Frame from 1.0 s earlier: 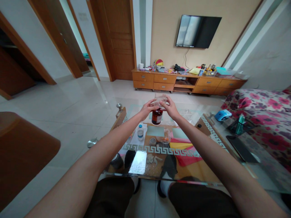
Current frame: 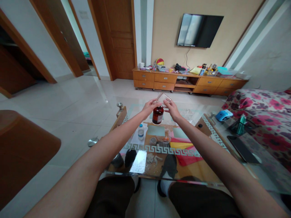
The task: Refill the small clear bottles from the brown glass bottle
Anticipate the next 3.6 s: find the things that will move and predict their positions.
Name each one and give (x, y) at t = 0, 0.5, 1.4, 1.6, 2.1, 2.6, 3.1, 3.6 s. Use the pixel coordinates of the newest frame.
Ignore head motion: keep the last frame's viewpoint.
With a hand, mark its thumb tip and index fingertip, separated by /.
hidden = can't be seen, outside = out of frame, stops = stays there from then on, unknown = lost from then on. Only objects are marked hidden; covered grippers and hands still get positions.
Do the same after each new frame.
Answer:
small clear bottle: (162, 101) (165, 100) (168, 116) stops
left hand: (163, 103)/(160, 100) (164, 105)/(162, 99) (165, 110)/(163, 107) (165, 110)/(163, 108) (165, 112)/(162, 110) (164, 120)/(161, 112) (159, 116)/(154, 110) unknown
right hand: (165, 101)/(164, 100) (167, 101)/(168, 93) (169, 117)/(172, 113) (168, 122)/(171, 115) (169, 124)/(173, 111) stops

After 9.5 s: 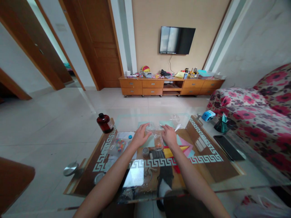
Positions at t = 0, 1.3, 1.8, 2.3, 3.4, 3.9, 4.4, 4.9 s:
small clear bottle: (154, 128) (150, 128) (150, 128) (151, 131) (150, 132) (150, 131) (146, 127) (123, 122)
left hand: (150, 132)/(150, 124) (151, 132)/(150, 123) (151, 133)/(151, 124) (151, 134)/(154, 127) (152, 135)/(154, 127) (153, 135)/(154, 127) (147, 130)/(145, 122) (127, 124)/(120, 119)
right hand: (164, 131)/(162, 126) (163, 129)/(164, 123) (163, 129)/(163, 125) (159, 131)/(159, 126) (156, 133)/(155, 128) (155, 133)/(155, 127) (155, 133)/(160, 122) (157, 132)/(161, 122)

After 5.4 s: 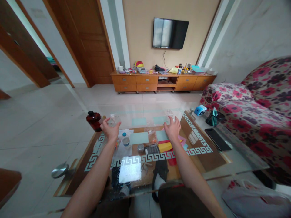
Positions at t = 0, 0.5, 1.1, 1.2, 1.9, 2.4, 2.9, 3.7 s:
small clear bottle: (169, 116) (169, 116) (163, 117) (159, 120) (133, 128) (135, 127) (134, 128) (127, 123)
white spray pump with tube: hidden hidden hidden hidden (149, 129) (152, 124) (148, 126) hidden
left hand: (120, 122)/(109, 119) (134, 126)/(128, 116) (137, 131)/(133, 118) (137, 131)/(133, 118) (139, 133)/(135, 121) (138, 133)/(136, 121) (138, 132)/(137, 121) (134, 125)/(127, 118)
right hand: (166, 123)/(170, 117) (166, 123)/(173, 115) (162, 122)/(166, 114) (159, 124)/(161, 115) (148, 131)/(148, 125) (151, 127)/(152, 122) (147, 131)/(147, 125) (140, 136)/(142, 124)

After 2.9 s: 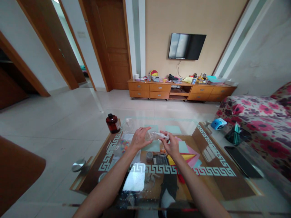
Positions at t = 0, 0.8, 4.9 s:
small clear bottle: (150, 135) (143, 130) (110, 142)
left hand: (152, 140)/(152, 129) (148, 132)/(143, 124) (143, 142)/(144, 136)
right hand: (161, 139)/(162, 133) (154, 144)/(156, 131) (169, 108)/(166, 100)

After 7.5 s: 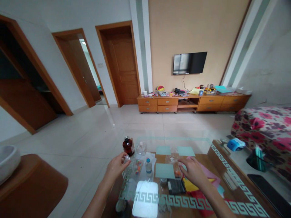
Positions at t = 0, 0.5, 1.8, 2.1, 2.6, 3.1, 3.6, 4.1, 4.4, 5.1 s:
white spray pump with tube: hidden hidden (171, 163) (175, 163) (180, 168) (173, 168) (172, 165) (178, 163) stops
left hand: (129, 161)/(128, 157) (130, 153)/(126, 148) (151, 155)/(146, 143) (150, 153)/(144, 140) (164, 184)/(168, 166) (164, 179)/(168, 165) (136, 150)/(131, 141) (135, 149)/(130, 140) (134, 150)/(131, 141) (125, 145)/(123, 142)
right hand: (182, 166)/(178, 161) (182, 166)/(177, 160) (178, 170)/(179, 172) (180, 170)/(182, 172) (186, 173)/(189, 175) (175, 172)/(173, 162) (178, 176)/(171, 170) (188, 170)/(184, 166) (187, 170)/(184, 166) (185, 167)/(183, 164)

